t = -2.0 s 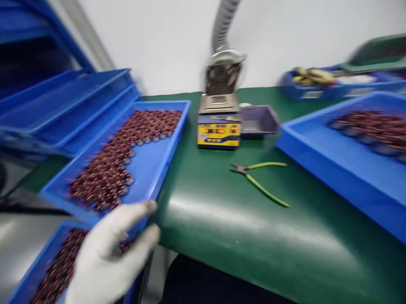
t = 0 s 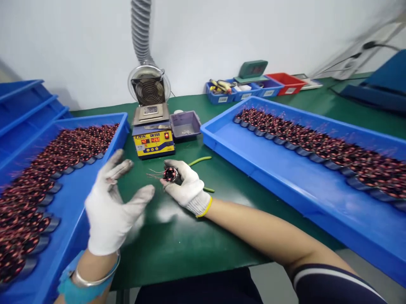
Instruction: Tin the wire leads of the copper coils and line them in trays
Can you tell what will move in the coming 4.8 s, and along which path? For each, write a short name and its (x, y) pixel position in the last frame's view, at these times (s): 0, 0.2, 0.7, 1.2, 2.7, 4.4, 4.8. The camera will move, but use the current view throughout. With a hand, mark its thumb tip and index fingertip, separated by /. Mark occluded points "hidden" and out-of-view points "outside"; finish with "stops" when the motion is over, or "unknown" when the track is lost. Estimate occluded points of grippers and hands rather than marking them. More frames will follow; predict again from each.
copper coil with wire leads: (170, 174) (167, 175) (167, 174) (164, 99) (163, 92) outside hidden
left hand: (157, 184)/(140, 162) (170, 182)/(157, 163) (120, 174)/(130, 157) (174, 187)/(171, 174) (178, 196)/(176, 180) (180, 210)/(181, 188) (114, 260)/(114, 224)
right hand: (162, 181)/(163, 163) (158, 179)/(161, 163) (159, 179)/(163, 164) (163, 106)/(159, 90) (165, 97)/(158, 88) (392, 141)/(390, 144) (194, 227)/(185, 225)

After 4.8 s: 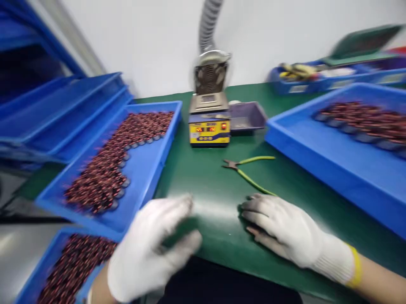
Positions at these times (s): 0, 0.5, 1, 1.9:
copper coil with wire leads: hidden (120, 183) (163, 183) (243, 130)
left hand: (183, 227)/(186, 197) (125, 186)/(121, 180) (168, 186)/(162, 183) (234, 183)/(217, 157)
right hand: (251, 226)/(242, 221) (211, 212)/(206, 205) (206, 211)/(203, 182) (228, 134)/(236, 115)

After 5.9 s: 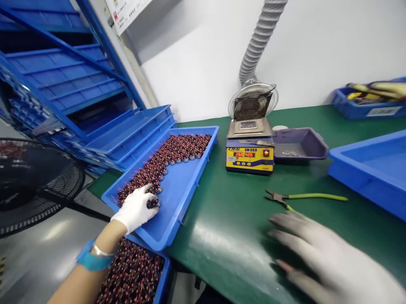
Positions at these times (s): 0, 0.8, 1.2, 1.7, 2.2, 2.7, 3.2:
copper coil with wire leads: (153, 203) (170, 199) (181, 190) (167, 181) (166, 174) (255, 219) (257, 214)
copper coil with wire leads: hidden hidden (174, 204) (169, 196) stops
left hand: (155, 205)/(155, 198) (174, 200)/(172, 199) (181, 188)/(180, 188) (171, 180)/(164, 175) (169, 171)/(163, 167) (258, 225)/(226, 178) (256, 193)/(264, 186)
right hand: (273, 252)/(262, 236) (247, 243)/(234, 226) (232, 235)/(223, 215) (231, 236)/(222, 217) (232, 236)/(224, 216) (249, 226)/(245, 202) (249, 222)/(249, 199)

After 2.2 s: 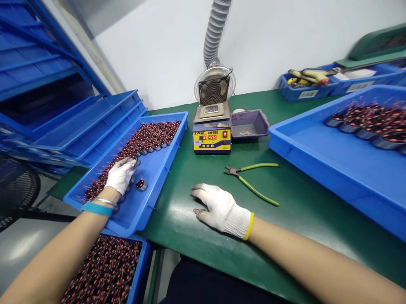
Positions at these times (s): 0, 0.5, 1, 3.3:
copper coil with wire leads: (134, 164) (210, 191) (212, 187) (203, 90)
left hand: (137, 160)/(131, 157) (212, 195)/(188, 160) (210, 169)/(219, 163) (223, 182)/(221, 175)
right hand: (197, 209)/(191, 194) (205, 198)/(204, 179) (206, 194)/(208, 176) (202, 91)/(213, 82)

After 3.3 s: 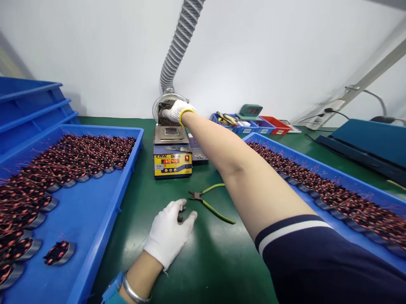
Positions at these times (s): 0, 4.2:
copper coil with wire leads: (60, 253) (41, 247)
left hand: (192, 212)/(187, 202) (104, 247)/(86, 248)
right hand: (163, 111)/(173, 106) (164, 295)/(156, 242)

